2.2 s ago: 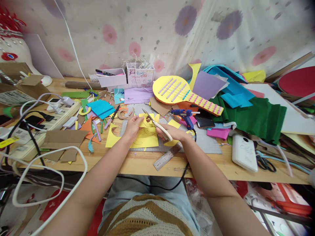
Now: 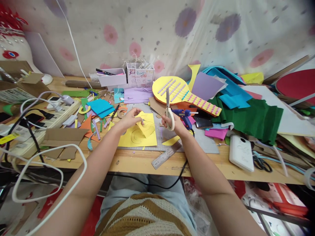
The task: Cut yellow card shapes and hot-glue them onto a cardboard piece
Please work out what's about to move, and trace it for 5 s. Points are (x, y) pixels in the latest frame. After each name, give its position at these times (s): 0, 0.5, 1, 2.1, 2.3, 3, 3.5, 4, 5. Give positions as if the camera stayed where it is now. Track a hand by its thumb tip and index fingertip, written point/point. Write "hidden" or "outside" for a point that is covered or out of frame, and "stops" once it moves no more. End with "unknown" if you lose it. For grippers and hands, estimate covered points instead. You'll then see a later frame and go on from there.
white-handled scissors: (168, 110) (165, 112) (163, 114) (158, 124) (158, 124) (159, 122) (159, 118) (155, 122) (154, 121)
small yellow card piece: (146, 123) (150, 123) (140, 116) (145, 122) (145, 122) (148, 120) (145, 116) stops
left hand: (143, 120)/(144, 114) (152, 120)/(150, 111) (138, 113)/(133, 110) (142, 115)/(136, 113) (142, 115)/(136, 113) (147, 119)/(147, 118) (143, 114)/(140, 116) (145, 117)/(142, 119) (148, 118)/(145, 121)
right hand: (162, 116)/(164, 119) (155, 123)/(160, 121) (156, 122)/(159, 122) (157, 127)/(160, 136) (157, 126)/(159, 136) (156, 125)/(162, 136) (157, 120)/(157, 127) (152, 122)/(152, 133) (152, 121)/(153, 132)

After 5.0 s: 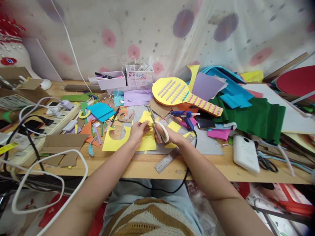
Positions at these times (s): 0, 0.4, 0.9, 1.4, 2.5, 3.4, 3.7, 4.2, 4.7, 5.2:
white-handled scissors: (156, 124) (156, 124) (161, 121) (164, 127) stops
small yellow card piece: (146, 121) (146, 121) (147, 120) (147, 124) (149, 127) stops
right hand: (154, 124)/(155, 135) (155, 123)/(156, 135) (160, 124)/(160, 132) (164, 134)/(170, 141) (164, 131)/(166, 140) (163, 131)/(168, 138) (165, 131)/(169, 138) (166, 131)/(171, 136) stops

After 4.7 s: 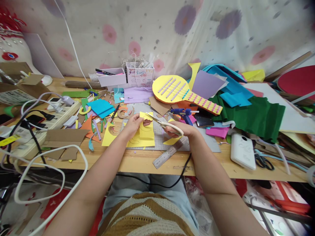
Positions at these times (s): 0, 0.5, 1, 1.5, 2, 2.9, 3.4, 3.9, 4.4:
small yellow card piece: (146, 124) (146, 124) (145, 124) (144, 123) (144, 122) (141, 115) (142, 118) stops
left hand: (146, 118)/(145, 118) (146, 119)/(144, 119) (146, 119)/(144, 119) (147, 118)/(143, 120) (148, 117)/(142, 120) (141, 114)/(138, 112) (145, 116)/(141, 115) stops

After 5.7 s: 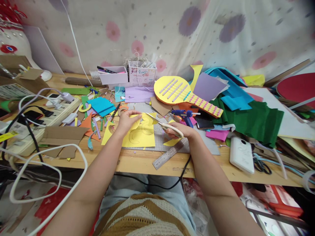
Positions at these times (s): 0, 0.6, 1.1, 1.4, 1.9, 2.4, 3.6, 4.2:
white-handled scissors: (164, 125) (164, 125) (164, 126) (164, 125) (164, 117) (164, 115) (160, 121) (155, 123)
left hand: (143, 115)/(141, 114) (141, 115)/(138, 110) (141, 115)/(137, 110) (141, 114)/(137, 110) (146, 123)/(148, 114) (149, 117)/(143, 113) (145, 114)/(138, 112) (147, 114)/(142, 115)
right hand: (165, 131)/(170, 133) (166, 131)/(171, 133) (167, 132)/(171, 133) (166, 131)/(171, 132) (155, 129)/(159, 127) (154, 122)/(158, 121) (155, 127)/(160, 133) (152, 128)/(156, 136)

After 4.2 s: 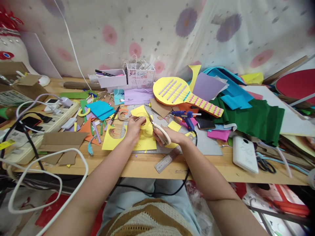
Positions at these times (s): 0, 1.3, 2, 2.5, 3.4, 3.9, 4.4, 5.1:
right hand: (153, 131)/(158, 139) (152, 133)/(159, 136) (158, 133)/(165, 135) (160, 136)/(163, 138) (159, 134)/(165, 136) (161, 133)/(166, 135) (160, 136)/(166, 135) (163, 133)/(168, 135)

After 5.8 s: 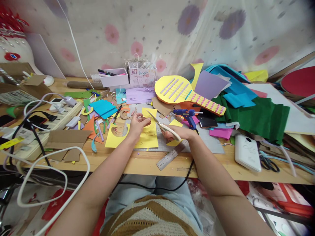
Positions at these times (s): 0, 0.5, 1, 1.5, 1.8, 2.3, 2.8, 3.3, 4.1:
right hand: (163, 136)/(167, 135) (163, 135)/(167, 134) (164, 134)/(168, 134) (167, 132)/(170, 134) (168, 132)/(171, 134) (170, 132)/(173, 134) (170, 132)/(174, 134) (167, 136)/(169, 135) (167, 135)/(169, 135)

